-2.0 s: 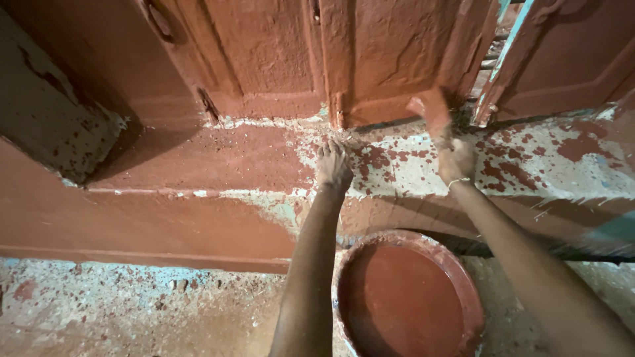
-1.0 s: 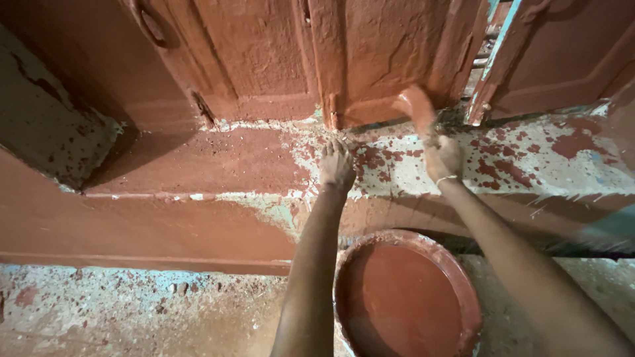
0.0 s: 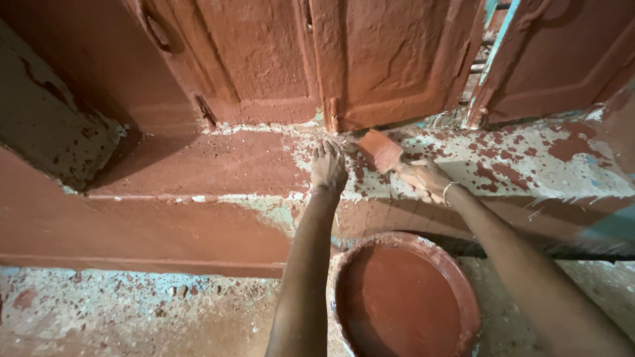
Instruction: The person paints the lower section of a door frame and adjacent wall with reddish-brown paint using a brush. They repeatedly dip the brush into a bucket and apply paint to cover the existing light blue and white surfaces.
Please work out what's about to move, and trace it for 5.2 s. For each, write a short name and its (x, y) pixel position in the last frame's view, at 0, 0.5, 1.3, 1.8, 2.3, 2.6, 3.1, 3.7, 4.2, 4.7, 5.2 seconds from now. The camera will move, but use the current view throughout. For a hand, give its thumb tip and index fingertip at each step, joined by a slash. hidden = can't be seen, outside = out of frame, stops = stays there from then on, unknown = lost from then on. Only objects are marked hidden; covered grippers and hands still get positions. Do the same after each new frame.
paint-covered flat brush: (389, 158) (428, 121) (367, 153) (443, 125) (385, 135) (366, 134) (446, 124) (369, 135) (424, 123) (401, 132) (375, 135)
right hand: (394, 165)/(397, 169) (430, 133)/(426, 144) (375, 166)/(375, 175) (441, 128)/(448, 147) (387, 157)/(389, 157) (378, 162)/(383, 167) (441, 125)/(438, 151) (383, 162)/(390, 161) (423, 143)/(426, 150) (398, 154)/(399, 159) (386, 163)/(393, 168)

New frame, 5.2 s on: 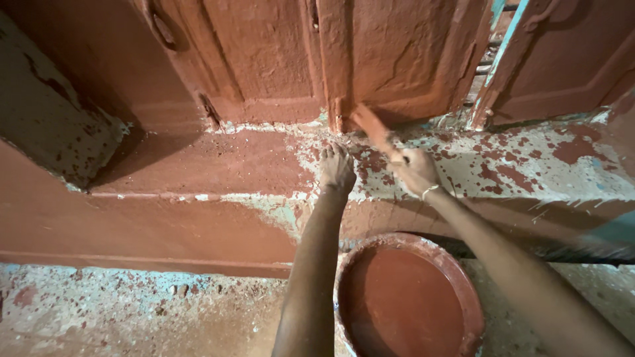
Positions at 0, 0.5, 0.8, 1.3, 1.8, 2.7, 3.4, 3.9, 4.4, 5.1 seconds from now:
paint-covered flat brush: (379, 136) (457, 127) (415, 137) (401, 129) (449, 131) (433, 126) (374, 139) (435, 127) (404, 132) (433, 125)
right hand: (390, 164)/(396, 169) (448, 132)/(454, 147) (409, 156)/(415, 159) (405, 158)/(409, 161) (439, 150)/(443, 154) (436, 137)/(437, 153) (384, 168)/(386, 168) (435, 146)/(435, 154) (403, 156)/(408, 156) (432, 148)/(435, 153)

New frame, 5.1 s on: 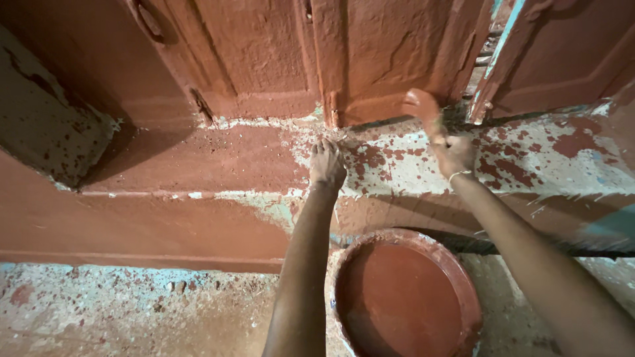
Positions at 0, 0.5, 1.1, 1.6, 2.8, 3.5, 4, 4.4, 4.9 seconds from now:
paint-covered flat brush: (431, 119) (386, 131) (430, 120) (405, 129) (400, 128) (430, 114) (408, 125) (369, 130) (432, 121)
right hand: (430, 142)/(433, 147) (388, 157)/(391, 159) (428, 149)/(433, 152) (405, 154)/(406, 157) (396, 150)/(399, 153) (428, 138)/(430, 144) (404, 148)/(406, 151) (383, 159)/(386, 160) (433, 142)/(436, 149)

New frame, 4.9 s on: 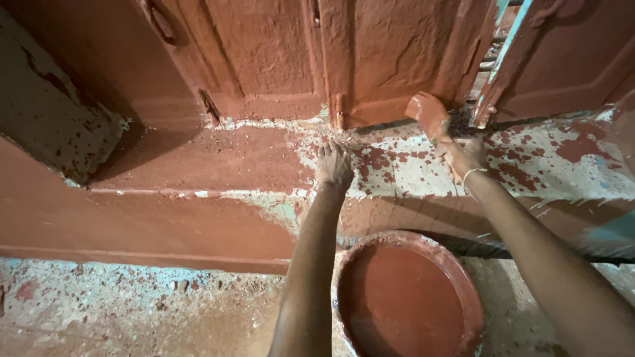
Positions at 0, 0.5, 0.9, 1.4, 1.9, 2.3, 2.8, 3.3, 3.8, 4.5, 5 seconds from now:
paint-covered flat brush: (436, 124) (473, 116) (417, 125) (390, 132) (372, 132) (402, 125) (429, 122) (463, 123) (386, 134) (437, 124) (449, 116)
left hand: (346, 159)/(337, 141) (348, 153)/(338, 137) (344, 156)/(335, 138) (332, 158)/(323, 141) (338, 157)/(329, 137) (340, 160)/(332, 141) (349, 159)/(339, 141) stops
right hand: (436, 145)/(440, 152) (464, 128)/(461, 143) (413, 141)/(414, 150) (393, 148)/(395, 156) (383, 156)/(385, 162) (411, 143)/(412, 153) (432, 135)/(434, 147) (460, 126)/(463, 143) (387, 152)/(390, 156) (442, 139)/(442, 150) (441, 124)/(437, 132)

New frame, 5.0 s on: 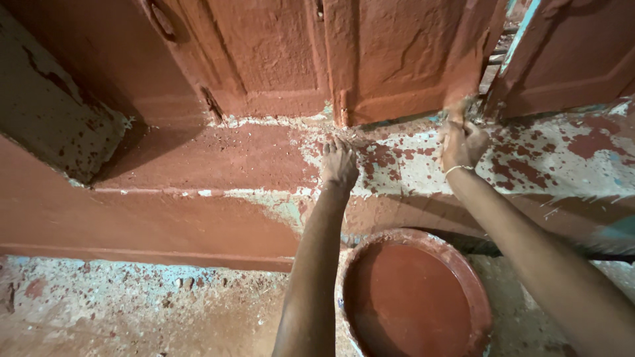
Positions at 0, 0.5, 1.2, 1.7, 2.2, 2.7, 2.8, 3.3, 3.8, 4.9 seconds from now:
paint-covered flat brush: (456, 111) (422, 119) (410, 131) (475, 120) (378, 133) (454, 118) (472, 119) (378, 125) (448, 116) (415, 126)
right hand: (449, 119)/(444, 128) (423, 144)/(422, 148) (419, 156)/(420, 160) (468, 129)/(466, 145) (389, 162)/(392, 161) (454, 127)/(448, 145) (459, 129)/(452, 142) (389, 154)/(393, 158) (446, 125)/(440, 146) (412, 148)/(413, 152)

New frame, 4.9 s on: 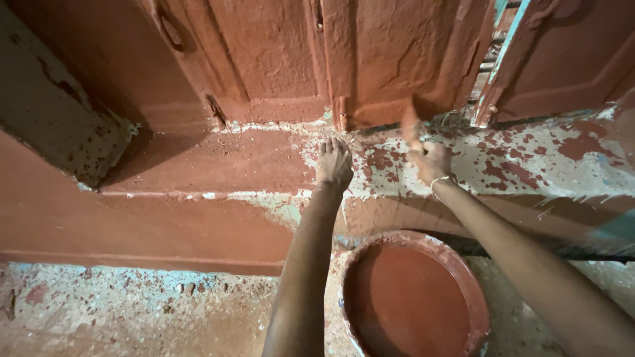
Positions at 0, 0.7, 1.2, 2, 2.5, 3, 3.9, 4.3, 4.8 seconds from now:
paint-covered flat brush: (411, 130) (414, 183) (423, 253) (403, 279) (402, 308) (398, 305) (375, 302) (393, 326) (443, 317)
left hand: (346, 157)/(339, 138) (377, 197)/(378, 200) (365, 271)/(367, 257) (368, 294)/(368, 287) (369, 305)/(372, 299) (376, 290)/(380, 284) (374, 291)/(379, 287) (386, 299)/(392, 297) (393, 301)/(399, 296)
right hand: (408, 151)/(410, 156) (434, 212)/(434, 202) (453, 269)/(444, 251) (425, 293)/(431, 296) (419, 325)/(409, 327) (419, 311)/(419, 312) (390, 306)/(363, 310) (406, 329)/(408, 325) (442, 307)/(455, 263)

